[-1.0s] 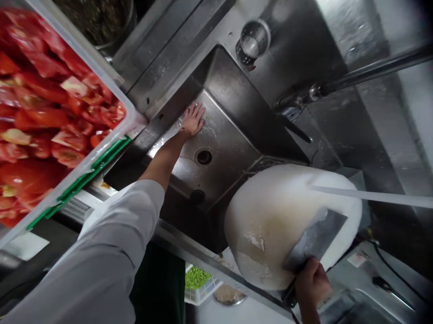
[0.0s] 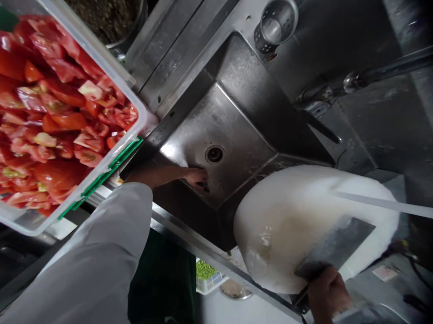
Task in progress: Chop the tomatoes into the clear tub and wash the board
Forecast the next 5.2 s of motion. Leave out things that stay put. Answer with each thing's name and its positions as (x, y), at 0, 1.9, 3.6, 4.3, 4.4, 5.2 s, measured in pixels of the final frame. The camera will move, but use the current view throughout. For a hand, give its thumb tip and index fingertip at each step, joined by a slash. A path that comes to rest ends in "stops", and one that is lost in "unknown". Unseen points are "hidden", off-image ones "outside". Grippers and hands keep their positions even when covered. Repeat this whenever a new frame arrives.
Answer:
steel cleaver: (334, 248) (327, 242) (331, 244) (324, 237) (324, 241) (328, 243)
perforated metal strainer cup: (275, 25) (275, 25) (275, 25) (275, 25) (275, 25) (247, 125)
round metal drain cover: (202, 186) (205, 176) stops
left hand: (206, 182)/(205, 181) (171, 113)/(175, 112) (218, 161)/(217, 161) (248, 105)/(248, 107) unknown
right hand: (326, 268)/(322, 277) (322, 261)/(316, 269) (325, 263)/(318, 272) (322, 258)/(317, 269) (322, 258)/(317, 269) (326, 261)/(315, 270)

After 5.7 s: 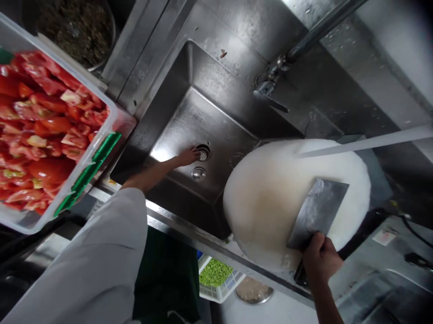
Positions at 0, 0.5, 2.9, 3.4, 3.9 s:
steel cleaver: (317, 215) (321, 214) (308, 208) (354, 251) hidden
round white cutting board: (295, 203) (295, 203) (290, 208) (298, 228) hidden
left hand: (199, 158)/(200, 160) (206, 150)/(209, 146) (250, 151)/(254, 147) (238, 172)/(241, 171) (226, 217)/(229, 208)
right hand: (318, 232)/(317, 246) (318, 233)/(318, 247) (313, 224)/(304, 230) (345, 260)/(331, 262) unknown

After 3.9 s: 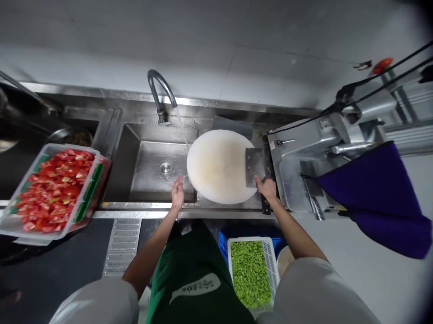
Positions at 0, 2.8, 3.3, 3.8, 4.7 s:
steel cleaver: hidden (254, 172) (249, 169) (242, 166) (248, 161)
left hand: (182, 182)/(183, 179) (169, 187)/(168, 190) (130, 145)/(128, 149) (113, 146)/(116, 147) (126, 217)/(133, 216)

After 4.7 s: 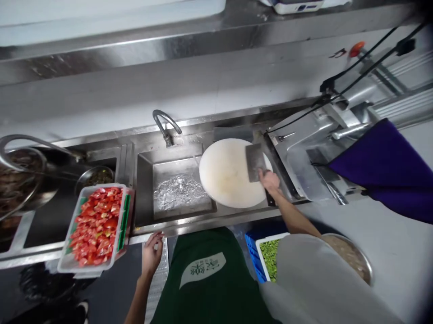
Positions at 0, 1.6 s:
left hand: (159, 240)/(164, 238) (175, 120)/(175, 129)

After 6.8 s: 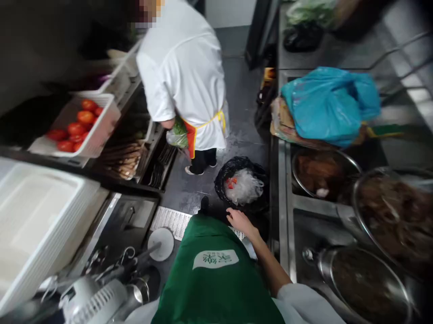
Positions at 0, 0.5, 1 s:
right hand: (230, 215)/(227, 211) (237, 214)/(237, 212) (240, 214)/(238, 212)

